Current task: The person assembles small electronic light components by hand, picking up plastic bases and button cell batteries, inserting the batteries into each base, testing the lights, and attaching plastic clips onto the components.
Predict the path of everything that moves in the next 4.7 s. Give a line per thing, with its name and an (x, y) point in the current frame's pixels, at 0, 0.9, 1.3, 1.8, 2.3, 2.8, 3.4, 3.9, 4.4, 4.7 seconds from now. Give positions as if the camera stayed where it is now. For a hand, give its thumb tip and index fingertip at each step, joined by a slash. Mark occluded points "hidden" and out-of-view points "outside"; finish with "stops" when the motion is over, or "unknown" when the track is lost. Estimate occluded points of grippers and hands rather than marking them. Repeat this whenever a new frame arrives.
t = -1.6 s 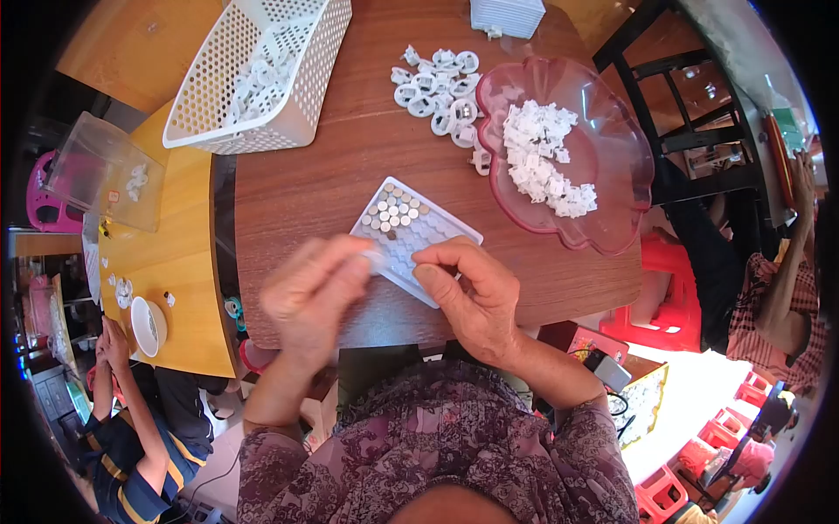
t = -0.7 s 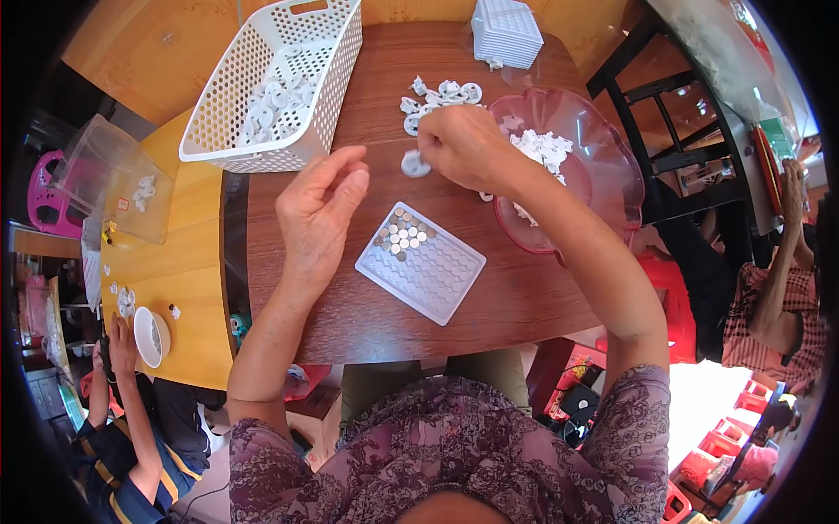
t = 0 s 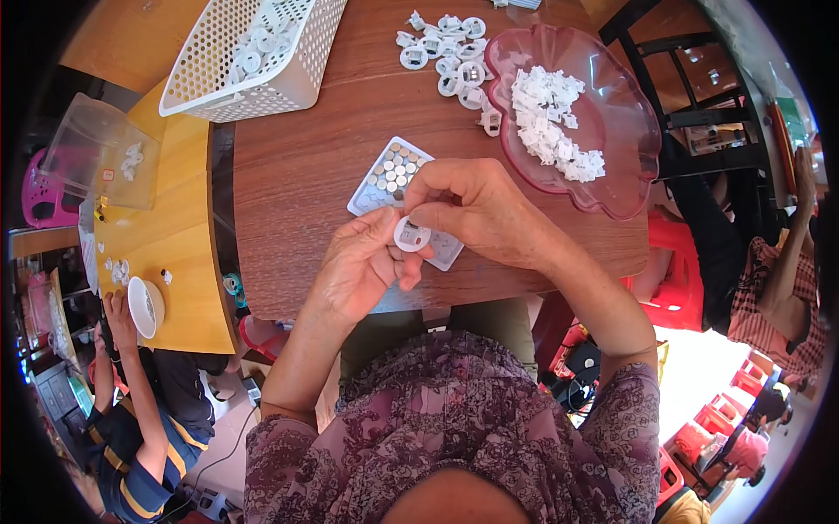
round white plastic light base: (412, 234) (388, 264) (378, 258) (399, 255) (408, 265) (406, 263) (391, 251) stops
left hand: (385, 209)/(415, 214) (367, 257)/(398, 239) (354, 253)/(384, 232) (377, 254)/(404, 229) (390, 265)/(413, 241) (390, 263)/(409, 237) (368, 246)/(396, 228) (365, 243)/(395, 228) stops
right hand: (420, 216)/(419, 209) (428, 193)/(420, 177) (402, 217)/(404, 201) (425, 259)/(420, 246) (427, 273)/(421, 259) (420, 261)/(426, 253) (426, 188)/(413, 179) (419, 191)/(408, 180) (429, 186)/(421, 172) (420, 189)/(412, 184)

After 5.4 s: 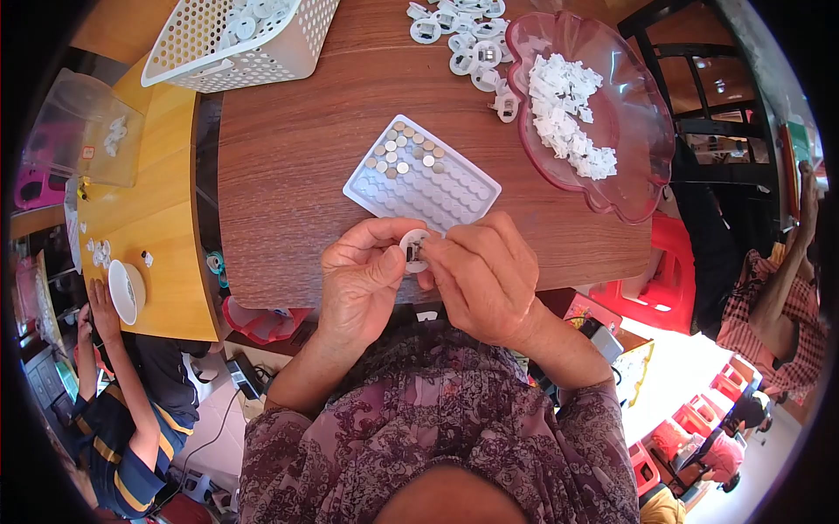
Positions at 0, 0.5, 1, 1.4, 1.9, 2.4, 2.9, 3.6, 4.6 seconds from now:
left hand: (394, 251)/(412, 225) (395, 254)/(412, 228) (396, 248)/(413, 226) (401, 251)/(418, 226) (407, 254)/(423, 226) (406, 254)/(421, 227) (403, 239)/(421, 211) (410, 237)/(412, 212) (410, 237)/(416, 216)
right hand: (446, 267)/(439, 238) (429, 258)/(436, 248) (431, 253)/(438, 243) (432, 255)/(441, 245) (438, 253)/(442, 241) (434, 242)/(441, 234) (436, 236)/(443, 225) (436, 239)/(446, 229) (437, 244)/(444, 233)

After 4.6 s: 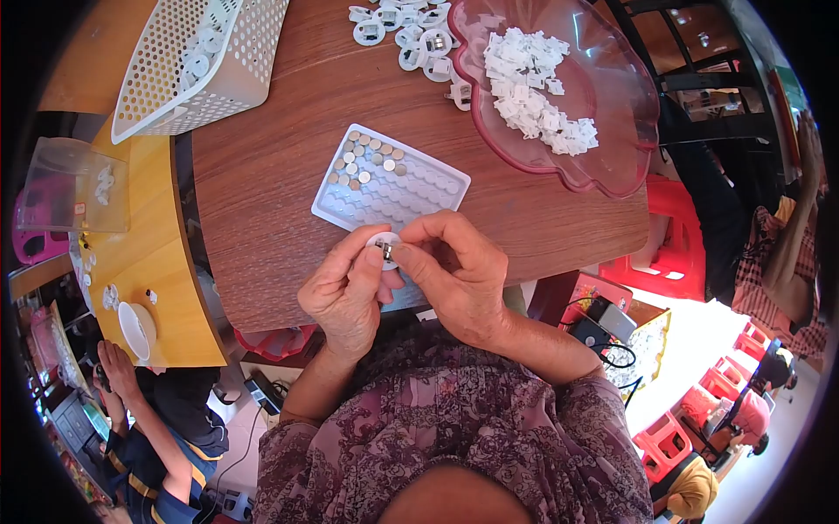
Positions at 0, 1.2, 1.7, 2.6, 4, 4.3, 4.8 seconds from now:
round white plastic light base: (384, 250) (384, 251) (398, 254) (411, 257) (385, 254) (389, 254) (393, 249)
small white plastic clip: hidden hidden hidden (562, 115) (408, 243) stops
left hand: (373, 249)/(378, 226) (370, 247)/(378, 227) (379, 244)/(382, 218) (396, 245)/(417, 229) (361, 239)/(387, 222) (372, 246)/(396, 228) (377, 241)/(397, 221)
right hand: (400, 253)/(406, 240) (399, 255)/(404, 242) (424, 258)/(430, 253) (573, 119)/(575, 117) (419, 259)/(418, 231) (417, 256)/(415, 239) (424, 252)/(415, 234)

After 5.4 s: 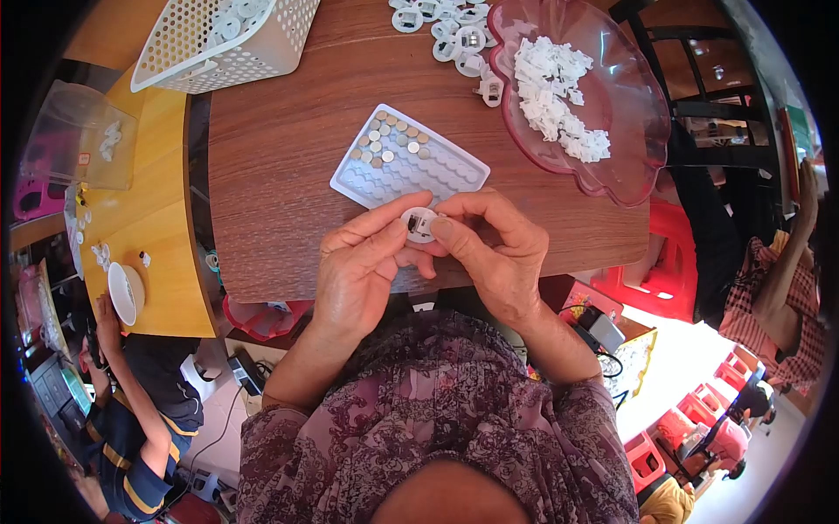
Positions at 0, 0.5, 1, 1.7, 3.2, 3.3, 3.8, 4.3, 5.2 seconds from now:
round white plastic light base: (419, 224) (428, 232) (427, 230) (426, 233) outside hidden hidden hidden hidden
round white plastic light base: (406, 20) (406, 20) (406, 20) (406, 20) (406, 20) (406, 20) (411, 19) (415, 161) (358, 227)
left hand: (397, 217)/(421, 194) (404, 232)/(426, 210) (407, 234)/(425, 206) (407, 238)/(423, 210) outside outside (401, 16)/(393, 8) (402, 146)/(419, 133) (329, 227)/(359, 206)
right hand: (437, 230)/(439, 213) (450, 230)/(452, 210) (446, 234)/(445, 218) (441, 239)/(446, 220) (485, 178)/(489, 159) (491, 166)/(497, 146) (476, 197)/(482, 178) (449, 163)/(458, 153) (398, 213)/(400, 213)

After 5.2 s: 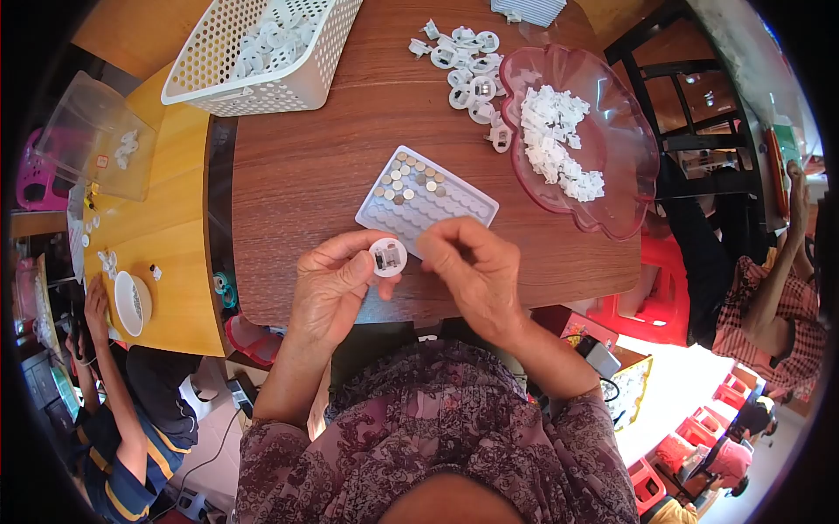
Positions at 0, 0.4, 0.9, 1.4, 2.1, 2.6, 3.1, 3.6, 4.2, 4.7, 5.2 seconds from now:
round white plastic light base: (387, 257) (373, 250) (391, 250) (412, 263) (416, 273) (406, 255) (404, 252) (415, 263) (417, 268) (422, 268) (425, 263)
silver button cell battery: hidden hidden (412, 233) (413, 262) (415, 274) (408, 257) (406, 254) hidden hidden hidden hidden
silver button cell battery: hidden hidden (439, 191) (439, 191) (439, 191) (439, 188) (431, 224) (417, 259) (419, 265) (424, 264) (429, 260)
left hand: (363, 255)/(388, 238) (347, 243)/(371, 232) (362, 243)/(390, 231) (399, 262)/(409, 243) (410, 277)/(417, 257) (391, 252)/(405, 240) (383, 246)/(403, 235) (399, 260)/(414, 244) (403, 265)/(417, 249) (416, 271)/(425, 252) (420, 267)/(425, 242)
right hand: (422, 246)/(424, 246) (419, 200)/(414, 187) (425, 240)/(432, 234) (438, 276)/(425, 258) (421, 269)/(437, 265) (447, 199)/(451, 186) (443, 232)/(447, 225) (439, 274)/(435, 257) (440, 286)/(440, 261) (438, 276)/(436, 259) (437, 263)/(448, 257)

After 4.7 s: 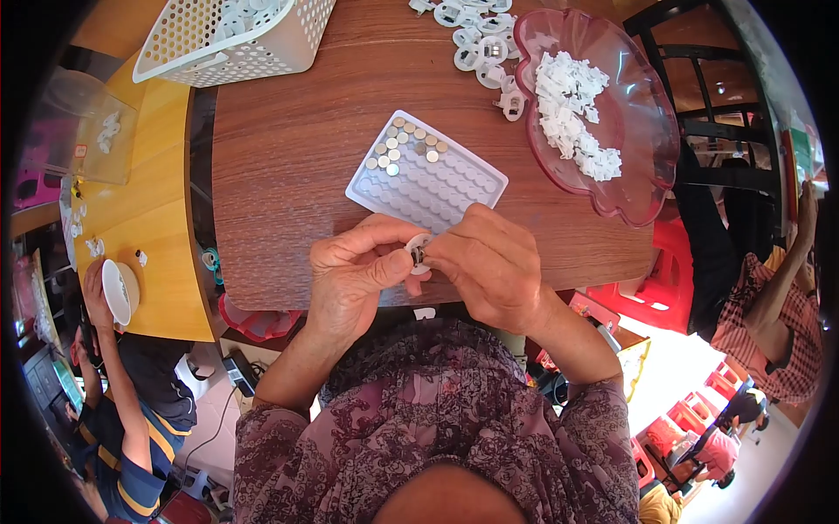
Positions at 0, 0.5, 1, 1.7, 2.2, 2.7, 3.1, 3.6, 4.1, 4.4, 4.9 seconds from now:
round white plastic light base: (419, 253) (424, 248) (426, 238) (422, 233) (414, 236) (419, 232) (417, 238) (419, 239) (422, 243) (414, 251) (443, 250)
left hand: (412, 260)/(423, 235) (417, 255)/(423, 224) (418, 244)/(425, 218) (409, 239)/(421, 210) (399, 233)/(410, 212) (399, 233)/(417, 207) (409, 238)/(415, 211) (407, 237)/(415, 213) (411, 242)/(417, 217) (404, 246)/(413, 224) (426, 251)/(432, 221)
right hand: (437, 262)/(436, 246) (437, 248)/(450, 241) (427, 232)/(440, 219) (436, 235)/(442, 216) (426, 243)/(433, 224) (433, 236)/(439, 220) (431, 246)/(437, 229) (433, 246)/(439, 228) (437, 252)/(444, 235) (430, 256)/(439, 245) (468, 262)/(470, 247)

